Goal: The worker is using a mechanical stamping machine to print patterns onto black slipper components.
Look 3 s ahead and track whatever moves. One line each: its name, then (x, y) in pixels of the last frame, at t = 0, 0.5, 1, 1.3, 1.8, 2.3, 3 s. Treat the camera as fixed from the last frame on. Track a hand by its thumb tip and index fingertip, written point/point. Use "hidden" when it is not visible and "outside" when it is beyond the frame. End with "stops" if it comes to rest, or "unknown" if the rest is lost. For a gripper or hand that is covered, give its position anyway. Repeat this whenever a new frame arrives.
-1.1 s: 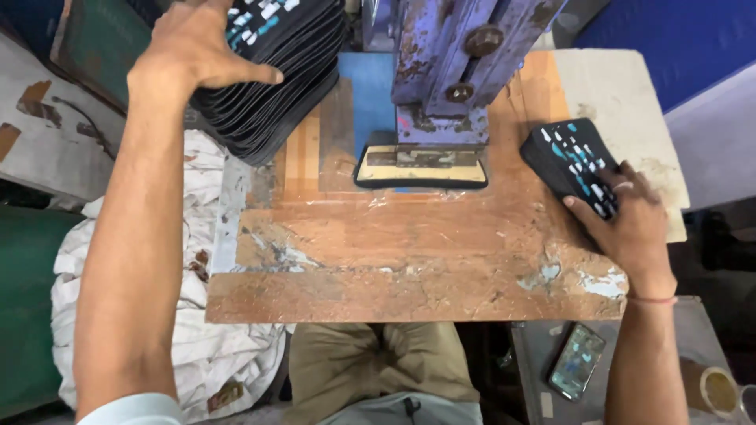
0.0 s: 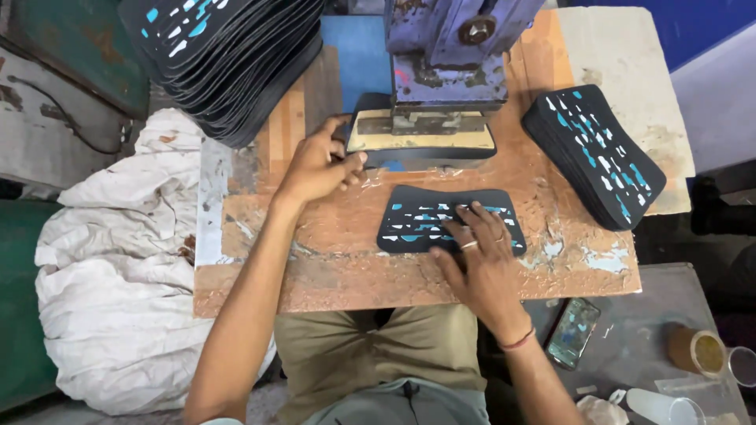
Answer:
black slipper piece with blue and white pattern: (416, 142) (313, 242) (321, 243) (316, 239) (273, 168) outside outside
black slipper piece with blue and white pattern: (450, 222) (458, 170) (420, 152) (420, 143) stops
black slipper piece with blue and white pattern: (597, 151) (597, 151) (597, 151) (597, 151) (597, 151) (609, 129) (455, 211)
left hand: (364, 156)/(350, 120) (258, 264)/(259, 263) (280, 256)/(278, 254) (274, 253)/(275, 247) (218, 197)/(209, 194) (212, 119)/(172, 83) (326, 194)/(309, 163)
right hand: (432, 254)/(445, 222) (402, 227)/(425, 171) (360, 208)/(371, 162) (398, 269)/(406, 220) (450, 264)/(463, 222) (604, 157)/(613, 147) (426, 245)/(439, 219)

